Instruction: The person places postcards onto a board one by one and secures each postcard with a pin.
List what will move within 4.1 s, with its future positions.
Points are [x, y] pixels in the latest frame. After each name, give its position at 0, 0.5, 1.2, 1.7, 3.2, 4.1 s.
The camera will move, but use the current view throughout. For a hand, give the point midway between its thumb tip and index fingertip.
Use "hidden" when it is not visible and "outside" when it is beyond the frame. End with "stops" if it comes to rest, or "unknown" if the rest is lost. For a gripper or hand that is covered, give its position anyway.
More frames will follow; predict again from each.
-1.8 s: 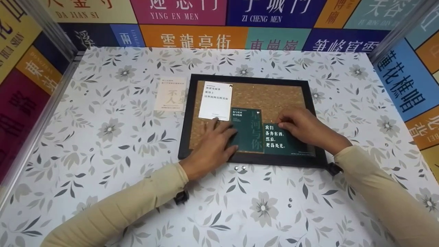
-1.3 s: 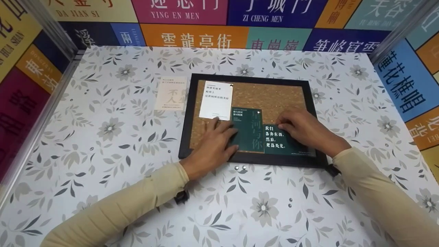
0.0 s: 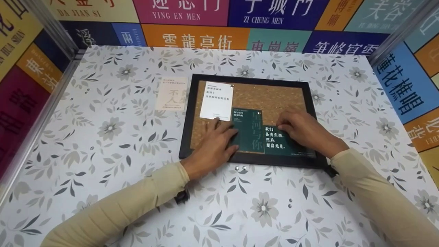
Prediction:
left hand: [242, 135] [242, 135] [242, 135] [242, 135] [248, 134] [275, 137]
right hand: [282, 124] [275, 128] [259, 150] [254, 162] [250, 168] [263, 175]

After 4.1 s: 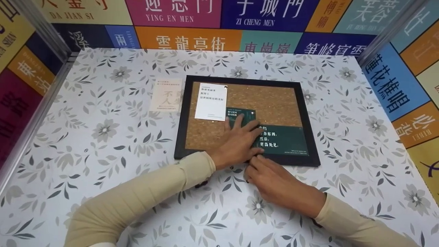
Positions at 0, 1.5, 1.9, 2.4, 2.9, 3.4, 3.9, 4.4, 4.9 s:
silver thumbtack: hidden hidden [260, 177] [295, 141] [304, 130] [301, 128] stops
right hand: [257, 173] [257, 181] [266, 173] [299, 137] [308, 126] [306, 125] stops

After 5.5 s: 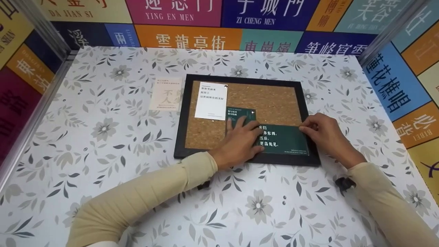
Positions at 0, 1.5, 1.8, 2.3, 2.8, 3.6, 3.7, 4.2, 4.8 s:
beige postcard: [166, 94] [166, 94] [166, 94] [169, 93] [169, 94] [166, 96] [162, 95] [159, 96] [175, 87]
left hand: [269, 136] [188, 93] [179, 92] [171, 97] [170, 96] [159, 100] [155, 98] [148, 92] [166, 85]

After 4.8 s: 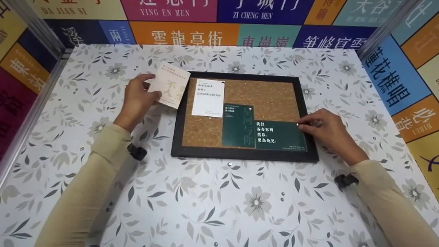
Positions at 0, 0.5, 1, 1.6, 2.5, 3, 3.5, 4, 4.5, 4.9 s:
beige postcard: [169, 84] [188, 86] [206, 86] [230, 91] [251, 95] [261, 97] [266, 100] [267, 101] stops
left hand: [162, 82] [181, 83] [199, 83] [223, 86] [245, 90] [255, 92] [258, 98] [263, 101] [267, 107] [268, 108]

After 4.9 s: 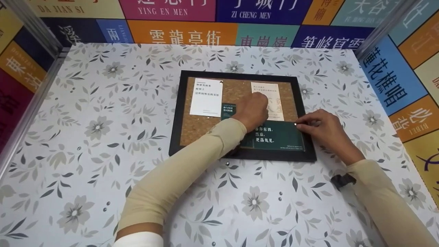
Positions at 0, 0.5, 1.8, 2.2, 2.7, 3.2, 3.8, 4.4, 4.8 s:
left hand: [266, 107] [267, 107] [267, 115] [266, 118] [261, 119] [262, 113] [262, 110] stops
right hand: [301, 121] [300, 121] [301, 121] [301, 121] [301, 121] [301, 121] [301, 121] [285, 132] [268, 146]

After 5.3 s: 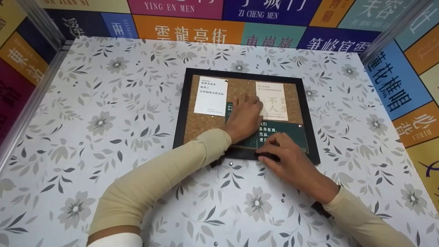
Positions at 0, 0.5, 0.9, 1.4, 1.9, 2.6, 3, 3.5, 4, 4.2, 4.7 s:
right hand: [263, 152] [259, 154] [254, 158] [250, 159] [243, 165] [238, 166] [240, 165] [235, 166] [237, 165] [236, 164] [234, 162]

